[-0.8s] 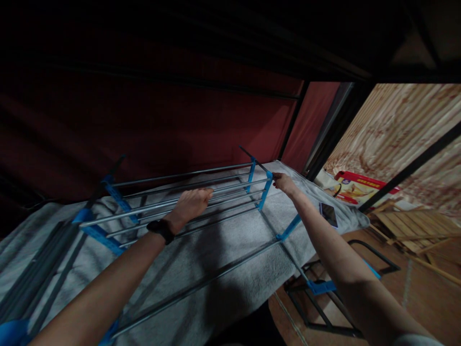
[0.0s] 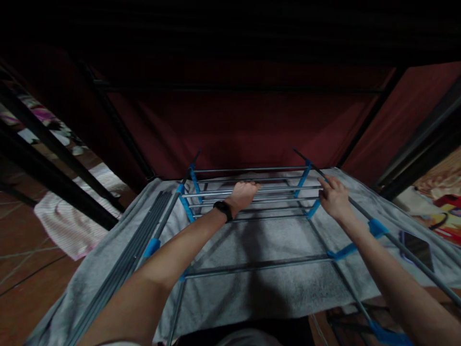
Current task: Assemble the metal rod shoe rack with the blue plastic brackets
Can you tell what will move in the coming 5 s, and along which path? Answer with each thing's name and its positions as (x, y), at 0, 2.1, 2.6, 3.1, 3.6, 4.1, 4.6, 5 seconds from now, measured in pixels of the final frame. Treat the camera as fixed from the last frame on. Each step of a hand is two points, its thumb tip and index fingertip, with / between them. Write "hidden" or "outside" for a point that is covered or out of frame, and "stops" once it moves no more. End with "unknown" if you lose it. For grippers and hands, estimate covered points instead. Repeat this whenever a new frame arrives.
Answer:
silver metal rod: (252, 190) (260, 192) stops
left hand: (254, 194)/(258, 191) (187, 188)/(194, 194) unknown
right hand: (320, 193)/(315, 178) (258, 197)/(244, 190) (257, 195)/(245, 188) (221, 199)/(215, 193) (189, 199)/(188, 198) (189, 198)/(187, 200) (187, 198)/(189, 200) (189, 198)/(195, 197)

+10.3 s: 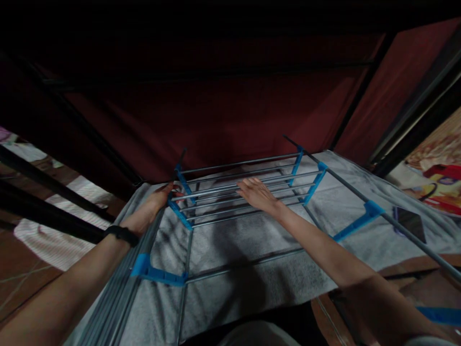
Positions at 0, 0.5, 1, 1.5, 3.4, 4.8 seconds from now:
left hand: (175, 183)/(180, 189) (177, 183)/(179, 192) (198, 173)/(196, 157) (277, 205)/(290, 200) (192, 226)/(183, 218) (169, 201)/(175, 204)
right hand: (239, 192)/(240, 190) (235, 191)/(240, 191) (259, 193)/(252, 182) (307, 202)/(308, 192) (307, 193)/(310, 197) (304, 195)/(305, 183)

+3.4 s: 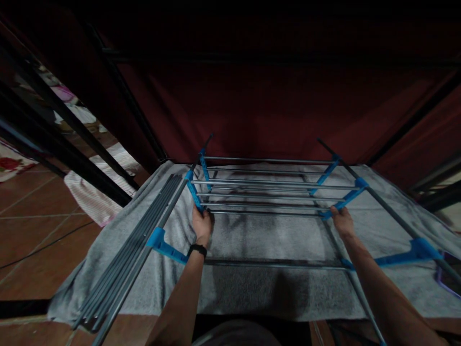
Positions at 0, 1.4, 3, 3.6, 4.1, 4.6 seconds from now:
left hand: (204, 211)/(198, 201) (189, 182)/(194, 187) (189, 185)/(195, 188) (195, 202)/(192, 195) (205, 207)/(203, 203) (203, 207)/(202, 205)
right hand: (331, 207)/(334, 212) (331, 209)/(336, 197) (263, 186)/(264, 188) (270, 190)/(262, 183) (334, 215)/(340, 209) (335, 202)/(340, 199)

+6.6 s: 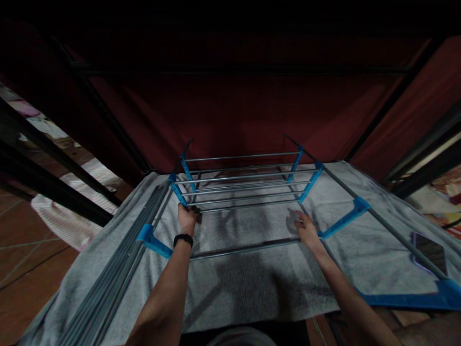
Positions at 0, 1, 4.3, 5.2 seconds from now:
right hand: (296, 220)/(295, 212) (291, 239)/(285, 232) (283, 263)/(277, 257) (284, 260)/(273, 255)

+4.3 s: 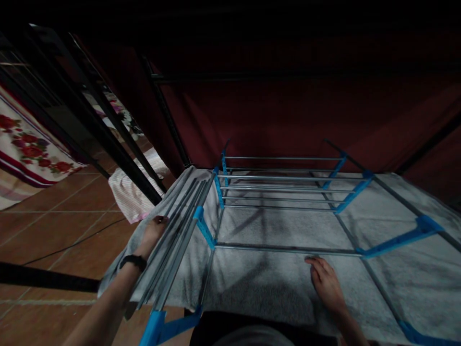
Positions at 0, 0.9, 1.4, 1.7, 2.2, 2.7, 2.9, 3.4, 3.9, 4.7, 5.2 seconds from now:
metal shoe rack frame with blue brackets: (277, 210) (277, 210) (277, 210) (277, 210) (277, 210) (277, 210) (277, 210) (277, 210) (277, 210) (277, 210) (287, 209)
silver metal rod: hidden (248, 191) (281, 204) (273, 226) (280, 245) (275, 258) (281, 262) (282, 265) (279, 269) (299, 291) (299, 292)
right hand: (314, 270)/(306, 263) (315, 267)/(303, 260) (313, 266)/(303, 260) (314, 267)/(303, 259) (314, 267)/(304, 259) (324, 269)/(315, 266) (339, 279)/(331, 273) (329, 284)/(318, 273) (327, 280)/(317, 270) outside (415, 341)/(405, 320)

